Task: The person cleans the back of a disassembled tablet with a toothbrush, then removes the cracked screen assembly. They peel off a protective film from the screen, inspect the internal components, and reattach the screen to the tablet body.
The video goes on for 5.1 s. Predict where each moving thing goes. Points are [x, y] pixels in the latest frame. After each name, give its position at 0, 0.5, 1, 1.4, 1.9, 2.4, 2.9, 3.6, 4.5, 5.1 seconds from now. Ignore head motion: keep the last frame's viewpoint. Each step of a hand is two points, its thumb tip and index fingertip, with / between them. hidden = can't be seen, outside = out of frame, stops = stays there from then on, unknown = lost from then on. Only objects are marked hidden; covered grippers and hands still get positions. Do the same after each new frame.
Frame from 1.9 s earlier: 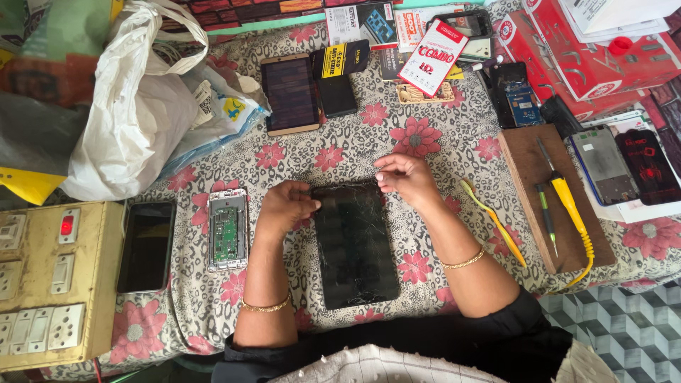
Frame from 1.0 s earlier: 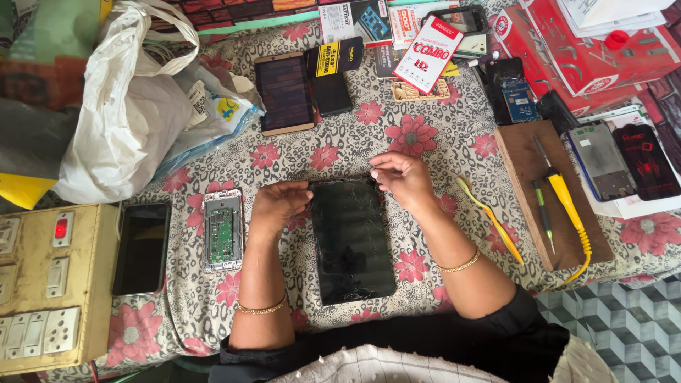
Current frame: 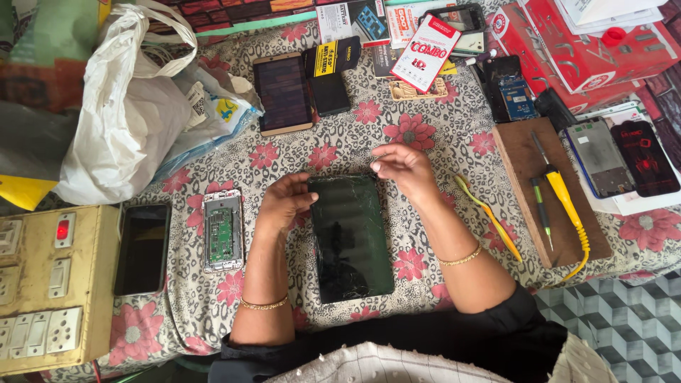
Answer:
right hand: [376, 165]/[374, 154] [356, 168]/[349, 168] [347, 173]/[339, 172] [348, 170]/[338, 164] [358, 160]/[343, 166] [363, 165]/[349, 167] [356, 175]/[345, 157] [358, 171]/[347, 149] [369, 154]/[354, 166] [374, 161]/[366, 163]

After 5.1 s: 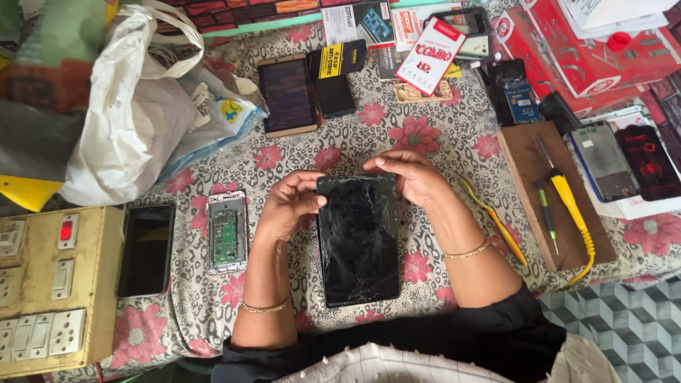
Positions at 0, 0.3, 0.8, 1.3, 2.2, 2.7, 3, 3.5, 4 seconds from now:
cracked tablet screen assembly: [359, 240] [352, 243] [353, 244] [355, 242] [360, 243] [249, 239] [260, 241] [240, 242] [237, 247]
left hand: [324, 200]/[321, 175] [313, 205]/[310, 182] [315, 204]/[313, 184] [320, 205]/[323, 180] [324, 209]/[324, 184] [219, 193]/[224, 175] [205, 204]/[234, 172] [201, 201]/[211, 170] [193, 210]/[195, 174]
right hand: [380, 161]/[371, 163] [398, 172]/[395, 169] [407, 227]/[407, 213] [397, 187]/[392, 178] [384, 165]/[382, 158] [371, 168]/[363, 163] [360, 176]/[350, 171] [379, 183]/[384, 179] [386, 200]/[386, 193]

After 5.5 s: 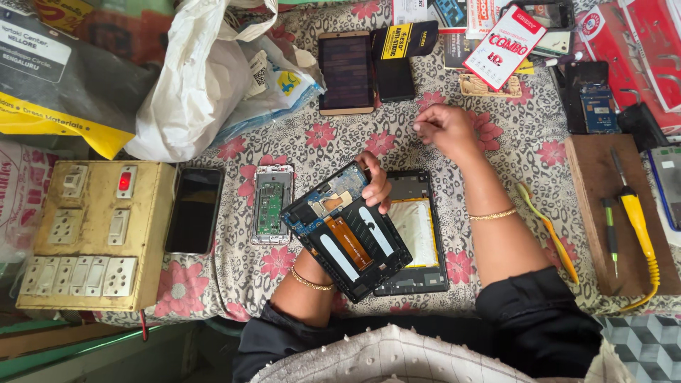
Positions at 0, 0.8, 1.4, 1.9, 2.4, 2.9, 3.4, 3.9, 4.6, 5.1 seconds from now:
cracked tablet screen assembly: [346, 231] [348, 236] [360, 237] stops
left hand: [349, 171]/[372, 170] [370, 170]/[374, 169] [374, 170]/[386, 169] [375, 168]/[384, 172] [375, 170]/[383, 174] stops
right hand: [415, 125]/[416, 123] [328, 207]/[336, 198] [325, 213]/[328, 202] [339, 196]/[337, 195] [332, 193]/[330, 187] [331, 193]/[326, 182] [338, 199]/[331, 195] [337, 195]/[336, 186] stops

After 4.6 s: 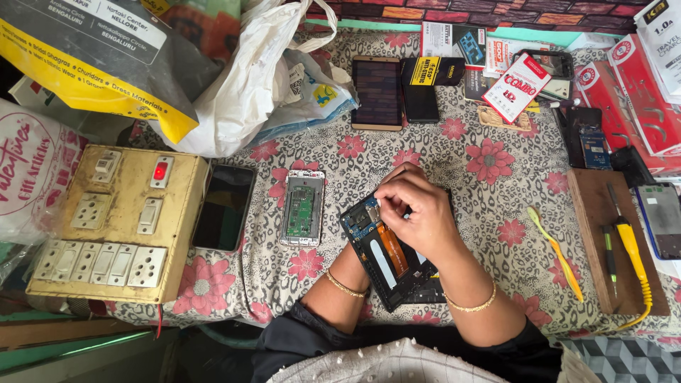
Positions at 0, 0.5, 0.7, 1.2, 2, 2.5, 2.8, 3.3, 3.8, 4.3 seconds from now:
cracked tablet screen assembly: [387, 244] [387, 245] [386, 245] [378, 246] [389, 240] [382, 238] [376, 234] [378, 235] [400, 227] [431, 208]
left hand: [411, 187]/[417, 188] [411, 186]/[418, 187] [411, 183]/[417, 183] [381, 168]/[391, 170] [390, 179]/[403, 183] [380, 178]/[395, 187] [373, 176]/[388, 188] [367, 172]/[385, 187] [348, 168]/[373, 179] [368, 166]/[374, 181]
right hand: [380, 201]/[380, 194] [377, 203]/[382, 190] [374, 205]/[381, 195] [369, 209]/[375, 201] [386, 185]/[387, 182] [397, 173]/[392, 172] [417, 170]/[415, 164] [395, 196]/[397, 188] [422, 169]/[421, 164] [486, 156]/[485, 147]

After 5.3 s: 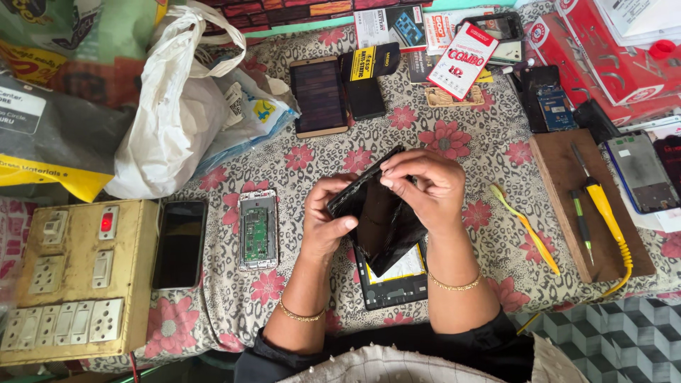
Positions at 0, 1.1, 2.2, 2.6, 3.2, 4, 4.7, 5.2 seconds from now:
cracked tablet screen assembly: [378, 215] [378, 219] [374, 224] [335, 191] [306, 178] [285, 179] stops
black tablet frame with silver battery: [394, 271] [394, 271] [394, 271] [394, 271] [394, 271] [394, 271] [400, 237] [403, 239]
left hand: [353, 221]/[345, 188] [352, 219]/[343, 188] [344, 190]/[339, 174] [287, 173]/[279, 165] [240, 178]/[252, 159] [220, 189]/[232, 168] stops
right hand: [385, 178]/[393, 172] [373, 178]/[375, 173] [364, 179]/[360, 168] [401, 155]/[401, 149] [442, 216]/[441, 208] [416, 225]/[420, 222] [418, 212]/[427, 201] [415, 234]/[411, 212]

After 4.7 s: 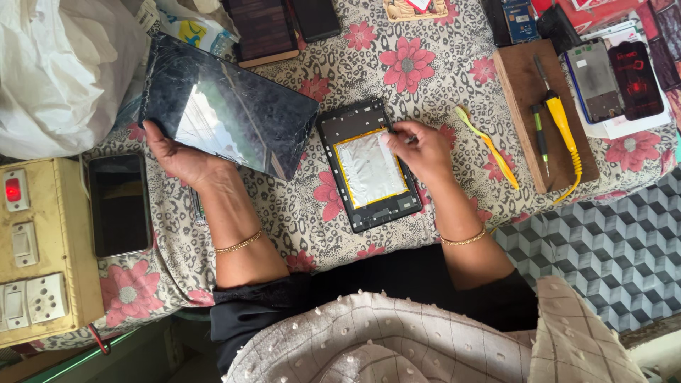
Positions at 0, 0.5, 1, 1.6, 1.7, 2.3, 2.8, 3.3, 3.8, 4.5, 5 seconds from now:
cracked tablet screen assembly: [229, 109] [231, 108] [229, 109] [194, 195] [199, 189] [255, 182] [335, 150] [334, 162] [330, 177] [330, 177] [351, 181]
black tablet frame with silver battery: [369, 166] [374, 168] [471, 109] [420, 116] [418, 113] [418, 121] stops
left hand: [144, 126]/[157, 98] [143, 122]/[156, 94] [141, 123]/[156, 93] [181, 152]/[181, 118] [188, 141]/[185, 117] [203, 128]/[241, 98] [291, 119]/[286, 112] [296, 150]/[287, 126] [293, 256]/[290, 236] [286, 205]/[270, 179] [291, 146]/[280, 128]
right hand: [385, 139]/[394, 126] [383, 163]/[378, 140] [464, 113]/[486, 105] [440, 105]/[455, 79] [446, 104]/[471, 74] [327, 201]/[323, 206] [379, 193]/[380, 191] [394, 220]/[397, 210] [396, 247]/[391, 242] [389, 296]/[389, 295] [337, 108]/[338, 104]

